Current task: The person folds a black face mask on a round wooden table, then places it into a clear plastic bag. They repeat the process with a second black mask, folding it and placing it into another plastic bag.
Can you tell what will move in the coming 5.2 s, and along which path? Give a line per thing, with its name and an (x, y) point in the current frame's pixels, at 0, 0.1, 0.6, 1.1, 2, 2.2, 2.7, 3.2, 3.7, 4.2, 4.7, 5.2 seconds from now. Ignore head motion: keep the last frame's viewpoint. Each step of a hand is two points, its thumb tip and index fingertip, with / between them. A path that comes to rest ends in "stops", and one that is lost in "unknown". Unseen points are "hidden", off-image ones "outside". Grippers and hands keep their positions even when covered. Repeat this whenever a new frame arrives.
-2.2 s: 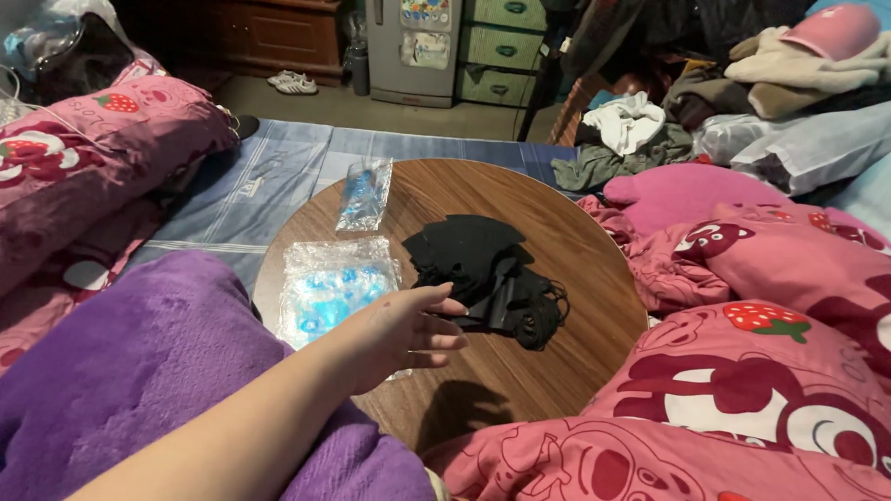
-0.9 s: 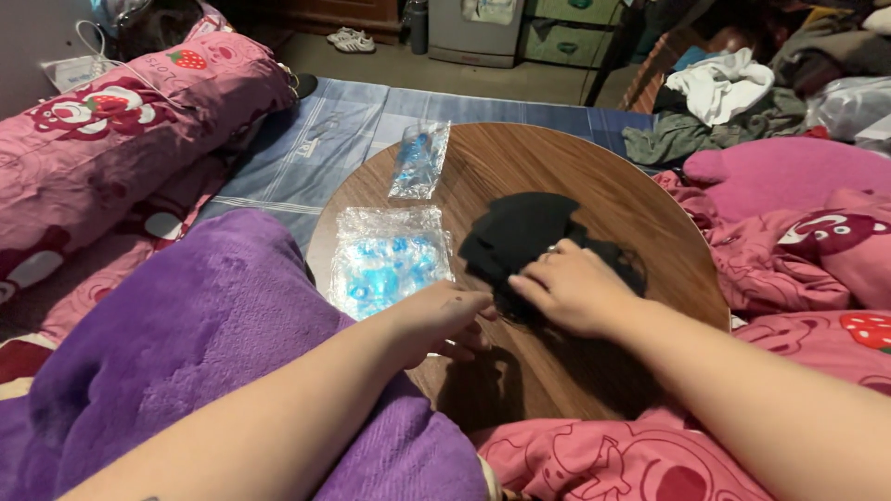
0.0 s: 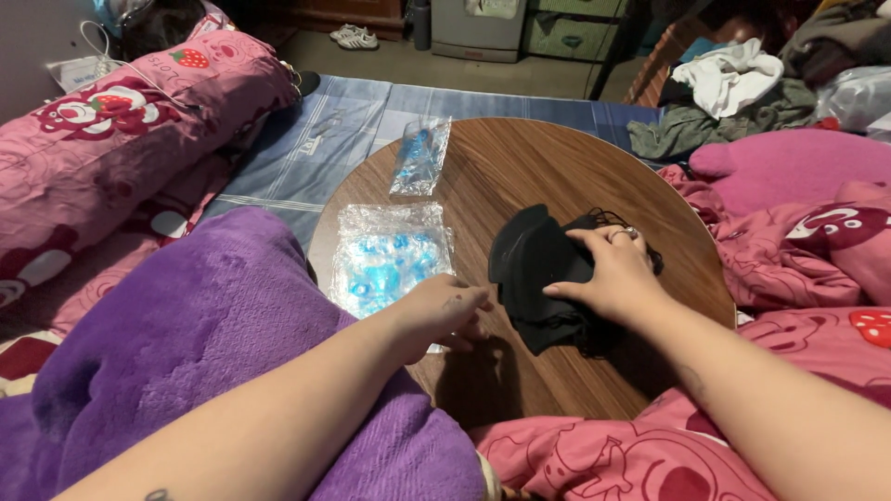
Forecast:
pile of black face masks: (557, 285) (566, 304) stops
black face mask: (536, 271) (536, 271) (533, 262) (515, 270) (483, 252) (463, 246) (472, 250) (469, 249) (465, 249) (470, 232) hidden hidden
black face mask: hidden hidden hidden hidden hidden (542, 266) (542, 266) (550, 263) (570, 244) (518, 260) (505, 261) (500, 263)
left hand: (492, 293)/(480, 309) (489, 294)/(475, 306) (459, 218)/(473, 257) (507, 251)/(508, 272) (458, 226)/(470, 250) (448, 224)/(461, 247) (456, 226)/(463, 251) (447, 224)/(459, 252) (447, 222)/(458, 248) (489, 222)/(509, 261) (498, 217)/(519, 255) (505, 235)/(515, 265)
right hand: (550, 290)/(572, 235) (551, 290)/(569, 233) (546, 236)/(546, 227) (530, 240)/(524, 245) (546, 236)/(553, 233) (542, 270)/(567, 230) (539, 297)/(559, 237) (562, 248)/(581, 243) (591, 217)/(605, 203) (528, 228)/(533, 209) (512, 234)/(517, 209) (511, 241)/(521, 214)

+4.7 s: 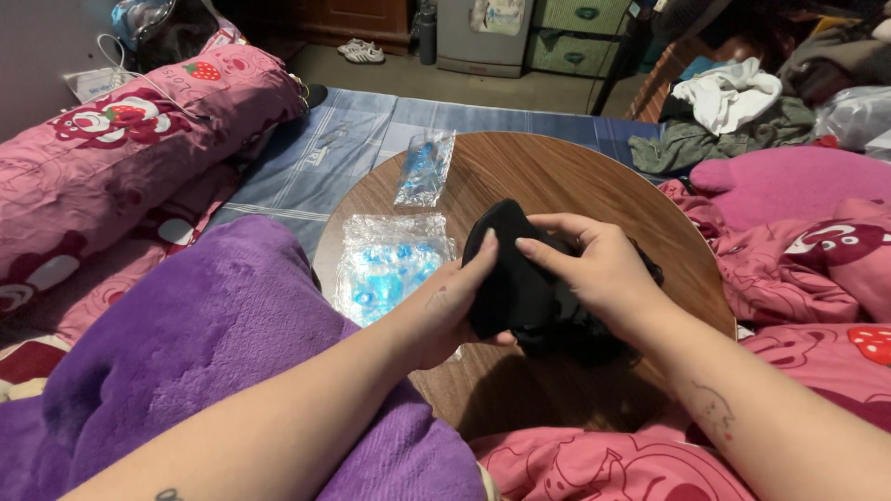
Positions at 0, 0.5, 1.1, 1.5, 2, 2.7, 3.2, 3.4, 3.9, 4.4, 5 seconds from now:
black face mask: (507, 271) (502, 273) (484, 254) (456, 247) (465, 256) (460, 255) (470, 259) (457, 235) hidden hidden hidden
black face mask: hidden hidden hidden (539, 276) (539, 276) (541, 276) (543, 231) (502, 254) (500, 265) stops
left hand: (501, 228)/(521, 266) (507, 246)/(517, 275) (465, 234)/(473, 263) (439, 227)/(453, 256) (445, 236)/(458, 263) (444, 233)/(453, 259) (462, 233)/(466, 259) (489, 242)/(494, 267) (446, 199)/(500, 241) (502, 235)/(505, 259) (510, 250)/(508, 279)
right hand: (514, 244)/(519, 220) (513, 252)/(524, 225) (560, 277)/(560, 258) (552, 286)/(567, 251) (546, 307)/(567, 258) (558, 270)/(575, 254) (573, 213)/(577, 205) (533, 238)/(538, 226) (530, 253)/(531, 238) (527, 246)/(533, 233) (517, 276)/(520, 244)

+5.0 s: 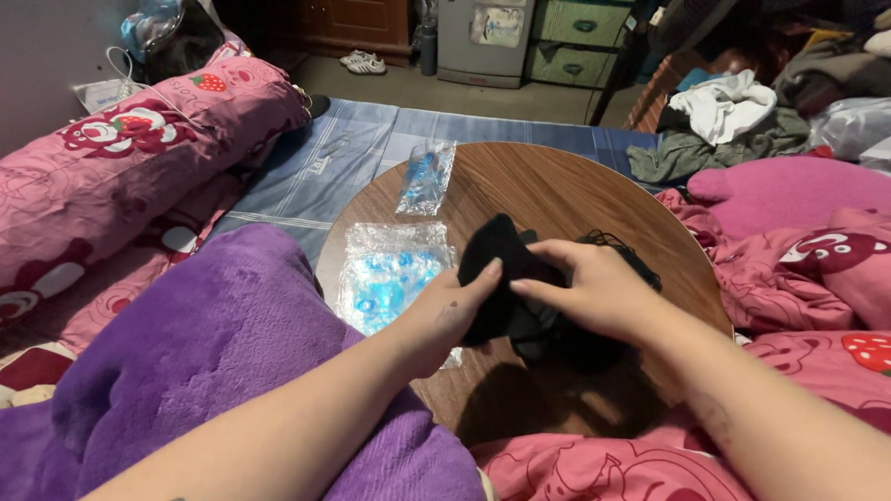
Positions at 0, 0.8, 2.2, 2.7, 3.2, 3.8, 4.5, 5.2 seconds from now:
black face mask: (496, 278) (465, 260) (468, 264) hidden hidden hidden hidden hidden
black face mask: hidden (544, 281) (552, 248) (504, 268) (500, 274) (499, 280) (502, 293) (456, 260)
left hand: (509, 258)/(507, 287) (449, 236)/(455, 265) (458, 239)/(464, 266) (448, 212)/(499, 252) (503, 245)/(512, 277) (501, 241)/(508, 275) (525, 274)/(518, 305) (446, 238)/(451, 263)
right hand: (516, 284)/(519, 252) (541, 303)/(563, 258) (563, 232)/(596, 195) (499, 266)/(511, 236) (502, 277)/(511, 248) (517, 240)/(521, 220) (511, 270)/(496, 227) (543, 295)/(553, 264)

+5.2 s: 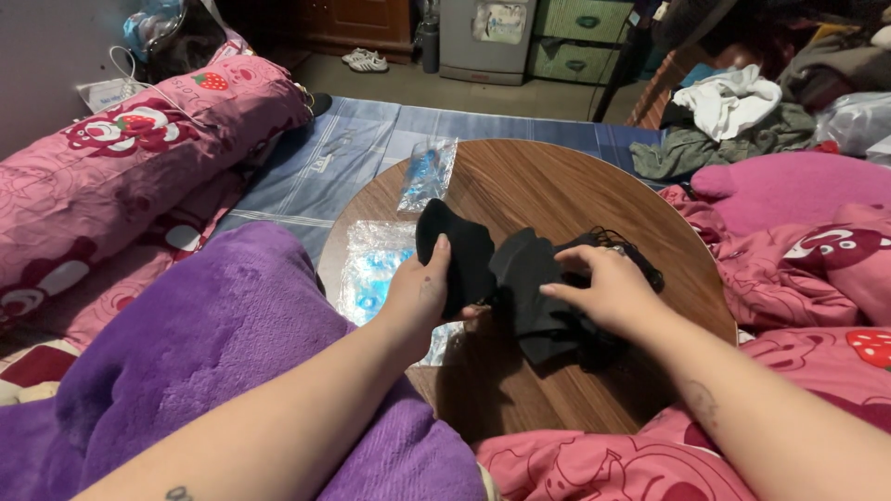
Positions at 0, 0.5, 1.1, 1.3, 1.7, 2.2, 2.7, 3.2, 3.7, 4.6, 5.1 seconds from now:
black face mask: (539, 283) (539, 283) (544, 288) (550, 288) (552, 292) (555, 289) (555, 288) (565, 259) (511, 270) (501, 277) (503, 288)
left hand: (448, 234)/(453, 259) (450, 235)/(454, 260) (452, 236)/(455, 261) (452, 236)/(454, 261) (452, 237)/(453, 263) (452, 237)/(452, 264) (452, 239)/(453, 264) (450, 238)/(451, 264) (465, 231)/(494, 271) (504, 248)/(510, 280) (526, 282)/(514, 303)
right hand: (545, 291)/(556, 260) (546, 312)/(561, 270) (549, 294)/(567, 282) (565, 280)/(575, 263) (573, 284)/(577, 260) (576, 284)/(584, 265) (573, 282)/(581, 270) (591, 241)/(600, 232) (531, 247)/(534, 232) (523, 240)/(534, 221) (506, 248)/(497, 209)

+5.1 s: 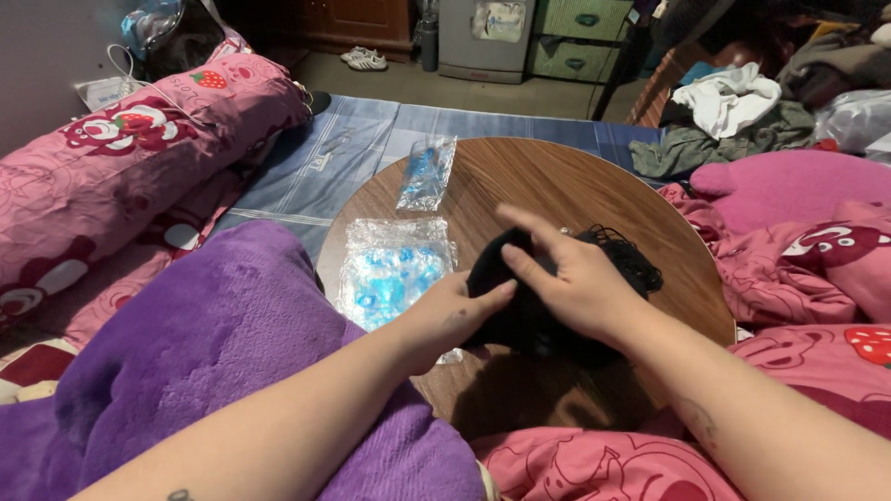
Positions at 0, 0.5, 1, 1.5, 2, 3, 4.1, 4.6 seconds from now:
black face mask: (501, 285) (491, 265) (468, 256) (472, 258) (471, 261) hidden hidden hidden
black face mask: hidden hidden (547, 282) (549, 282) (565, 268) (509, 277) (499, 281) (501, 278)
left hand: (524, 279)/(513, 300) (476, 229)/(487, 270) (450, 228)/(458, 258) (457, 231)/(464, 260) (456, 233)/(463, 263) (490, 231)/(508, 286) (516, 256)/(511, 284) (510, 284)/(497, 294)
right hand: (504, 245)/(496, 206) (529, 282)/(523, 232) (544, 296)/(555, 255) (554, 310)/(567, 269) (576, 252)/(591, 244) (523, 257)/(530, 250) (523, 271)/(526, 266) (489, 263)/(491, 238)

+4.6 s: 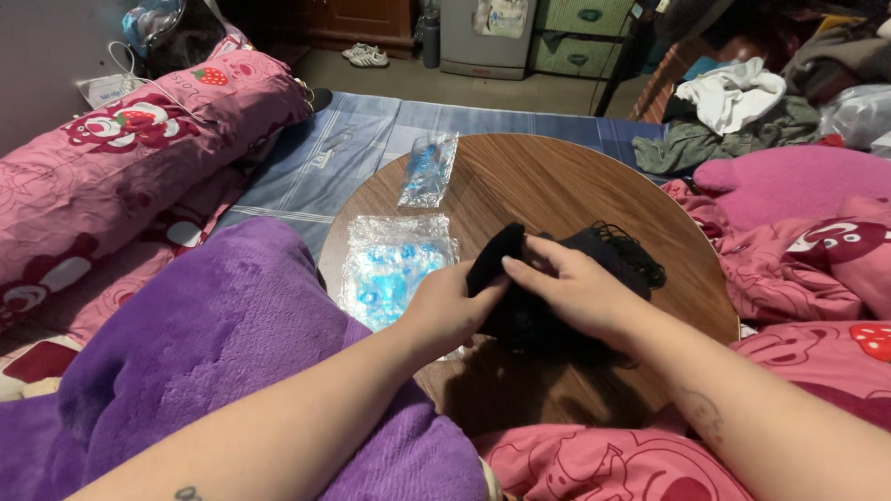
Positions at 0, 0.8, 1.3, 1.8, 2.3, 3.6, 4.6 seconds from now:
black face mask: (501, 276) (489, 267) (450, 250) (448, 257) (448, 257) (459, 259) (467, 256)
black face mask: hidden hidden (529, 271) (529, 271) (529, 271) (521, 295) (529, 234)
left hand: (510, 282)/(498, 292) (485, 232)/(494, 276) (423, 217)/(435, 255) (424, 227)/(434, 261) (427, 227)/(437, 261) (437, 215)/(460, 257) (458, 215)/(481, 255)
right hand: (489, 261)/(491, 236) (514, 272)/(511, 221) (534, 252)/(546, 238) (539, 284)/(570, 240) (535, 303)/(531, 249) (510, 278)/(487, 258) (555, 203)/(560, 197)

